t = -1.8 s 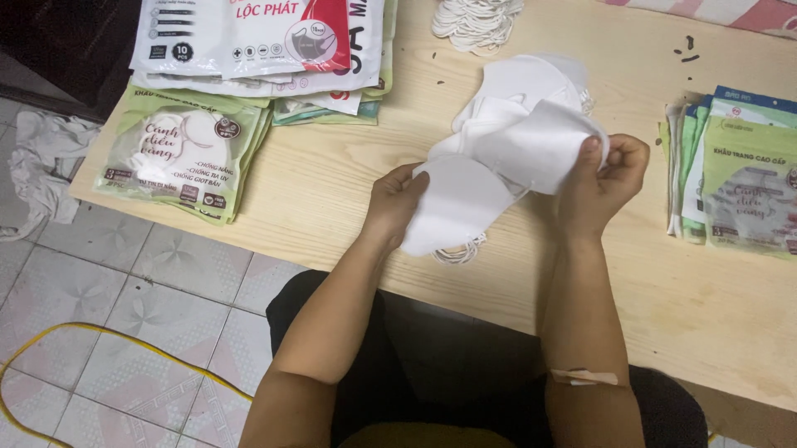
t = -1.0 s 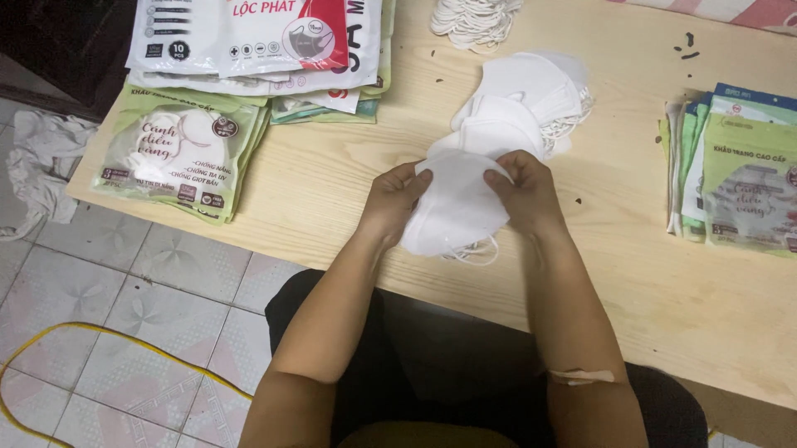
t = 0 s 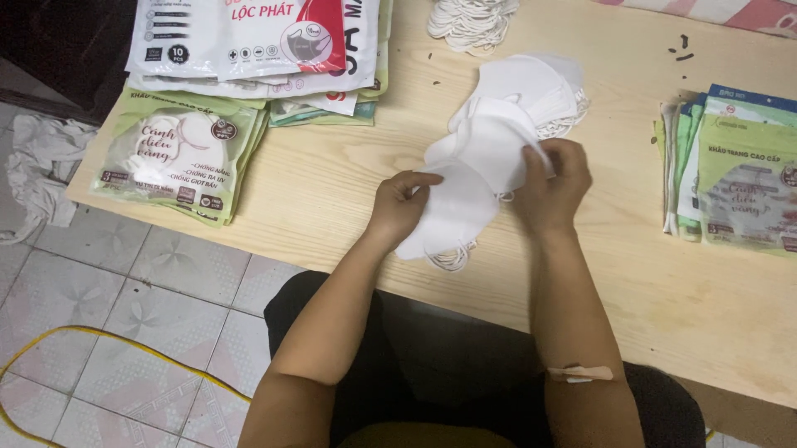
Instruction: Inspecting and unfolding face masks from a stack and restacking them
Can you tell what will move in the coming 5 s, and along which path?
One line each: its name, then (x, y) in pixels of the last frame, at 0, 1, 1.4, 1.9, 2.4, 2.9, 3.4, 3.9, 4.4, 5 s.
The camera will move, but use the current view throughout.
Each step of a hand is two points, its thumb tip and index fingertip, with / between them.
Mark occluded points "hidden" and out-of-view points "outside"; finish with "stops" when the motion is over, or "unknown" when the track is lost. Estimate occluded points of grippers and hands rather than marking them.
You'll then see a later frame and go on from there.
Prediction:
white folded face mask: (498, 147) (455, 208) (487, 187) (450, 209) (449, 215) (448, 215) (448, 207) hidden hidden hidden
white folded face mask: hidden hidden hidden hidden (478, 149) (471, 155) (550, 126) (456, 205) (457, 212) (453, 216)
right hand: (533, 146)/(542, 148) (490, 182)/(500, 174) (535, 163)/(545, 154) (479, 171)/(488, 170) (511, 168)/(520, 155) (518, 161)/(522, 162) (610, 140)/(615, 149) (496, 175)/(499, 172) (509, 172)/(529, 149) (507, 167)/(518, 162)

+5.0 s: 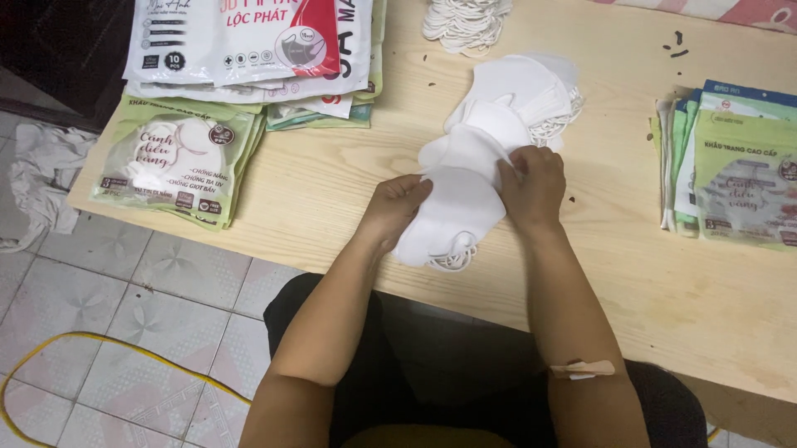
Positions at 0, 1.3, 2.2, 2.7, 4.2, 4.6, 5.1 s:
white folded face mask: (468, 149) (450, 205) (446, 210) (449, 217) hidden hidden hidden
white folded face mask: hidden hidden hidden (476, 145) (448, 218) stops
left hand: (430, 184)/(437, 183) (420, 171)/(432, 170) (432, 175)/(440, 175) (432, 188)/(434, 181) (430, 184)/(434, 188) stops
right hand: (503, 166)/(514, 161) (488, 176)/(491, 169) (485, 165)/(486, 164) (504, 168)/(529, 139) (512, 160)/(534, 132) (516, 157)/(529, 142) (556, 142)/(557, 142)

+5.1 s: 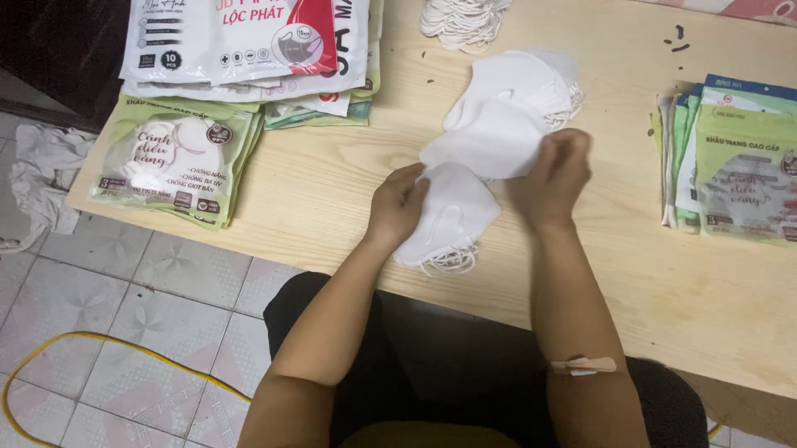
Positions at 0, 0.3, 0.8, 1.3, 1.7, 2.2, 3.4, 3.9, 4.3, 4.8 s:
white folded face mask: (488, 142) (535, 141) (453, 196) (448, 213) (470, 189) (451, 216) hidden hidden hidden hidden
white folded face mask: hidden hidden hidden hidden hidden (480, 137) (460, 195) (452, 214) (452, 211) hidden
white folded face mask: hidden hidden hidden hidden hidden hidden hidden (478, 140) (500, 131) (484, 172)
left hand: (424, 178)/(425, 171) (422, 169)/(430, 164) (417, 169)/(433, 169) (429, 183)/(440, 186) (428, 174)/(442, 177) (441, 184)/(450, 182) (426, 170)/(438, 174) (432, 178)/(435, 176) (428, 174)/(431, 169) (418, 172)/(429, 171)
right hand: (557, 138)/(558, 138) (592, 131)/(596, 135) (495, 160)/(497, 157) (465, 181)/(466, 161) (511, 163)/(513, 156) (475, 171)/(474, 162) (494, 176)/(498, 173) (501, 160)/(530, 130) (549, 135)/(553, 135) (534, 156)/(547, 145)

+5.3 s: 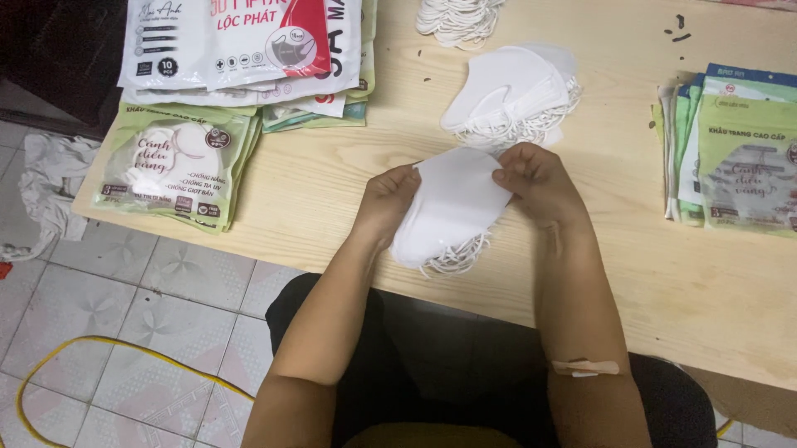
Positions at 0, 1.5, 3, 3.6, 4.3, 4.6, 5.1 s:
stack of white face masks: (446, 218) (488, 223) (481, 232) (512, 154) (482, 99) (481, 92) (481, 92)
small bunch of white face masks: hidden hidden (416, 166) (422, 190) (444, 239) (435, 241) (430, 215)
white folded face mask: hidden hidden hidden hidden hidden (483, 176) (551, 178)
left hand: (418, 173)/(429, 169) (423, 178)/(430, 174) (369, 155)/(369, 154) (378, 163)/(374, 169) (421, 218)/(424, 216) (418, 216)/(421, 215) (411, 191)/(418, 181)
right hand: (489, 175)/(495, 166) (482, 163)/(479, 153) (458, 191)/(472, 160) (497, 175)/(519, 136) (493, 177)/(522, 146) (494, 182)/(513, 165) (586, 171)/(626, 151)

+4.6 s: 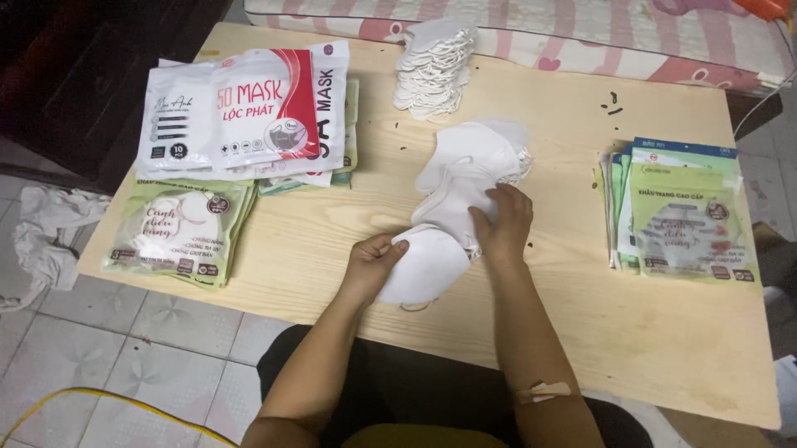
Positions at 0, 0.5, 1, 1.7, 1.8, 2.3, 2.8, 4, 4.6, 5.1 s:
small bunch of white face masks: (422, 265) (417, 243) (447, 254) (437, 244) (433, 243) (428, 227) (447, 237) (446, 236) (444, 233) (443, 230)
white folded face mask: (463, 203) (523, 207) (455, 258) (438, 244) (435, 243) (428, 227) hidden hidden hidden hidden
white folded face mask: hidden hidden (471, 184) (471, 184) (471, 184) (519, 176) (459, 235) (442, 233) stops
white folded face mask: hidden hidden hidden hidden hidden hidden (474, 169) (474, 169) (480, 177) (546, 166)
left hand: (406, 243)/(408, 241) (398, 222)/(404, 212) (438, 225)/(449, 220) (422, 221)/(427, 215) (416, 220)/(421, 213) (405, 203)/(412, 196) (440, 213)/(445, 205) (444, 213)/(447, 205) (439, 211)/(441, 202) (427, 208)/(431, 199)
right hand: (473, 208)/(489, 193) (552, 200)/(584, 183) (473, 230)/(476, 224) (493, 188)/(518, 155) (494, 185)/(512, 156) (572, 160)/(582, 159) (494, 208)/(499, 206) (492, 192)/(515, 159) (514, 177)/(521, 181) (594, 154)/(606, 154)

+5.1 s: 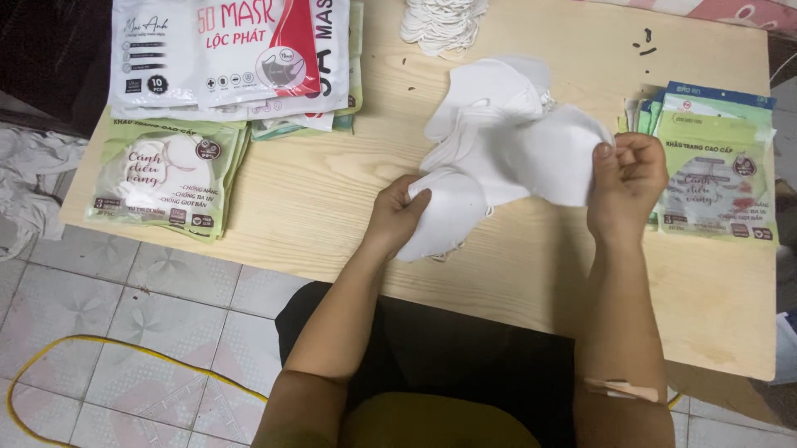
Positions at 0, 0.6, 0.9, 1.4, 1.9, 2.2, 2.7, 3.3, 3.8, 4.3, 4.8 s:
white folded face mask: (553, 154) (461, 224) (452, 223) (446, 218) hidden hidden hidden hidden hidden hidden hidden
white folded face mask: hidden (483, 156) (483, 156) (510, 155) (478, 215) (464, 222) (491, 207) (454, 223) (450, 223) hidden hidden
white folded face mask: hidden hidden hidden hidden (478, 148) (478, 148) (478, 148) (478, 148) (482, 158) (469, 217) (457, 225)
left hand: (427, 192)/(432, 183) (447, 198)/(449, 193) (445, 195)/(447, 191) (433, 191)/(439, 185) (434, 191)/(439, 184) (444, 192)/(449, 186) (440, 192)/(444, 186) (445, 194)/(446, 189) (440, 195)/(442, 188) (432, 187)/(437, 182) (443, 194)/(444, 187)
right hand: (604, 145)/(617, 145) (487, 198)/(492, 192) (507, 178)/(532, 148) (553, 154)/(564, 151) (517, 192)/(524, 172) (494, 199)/(499, 188) (530, 178)/(532, 175) (504, 175)/(511, 164) (514, 167)/(524, 164) (505, 186)/(512, 182) (510, 180)/(519, 164)

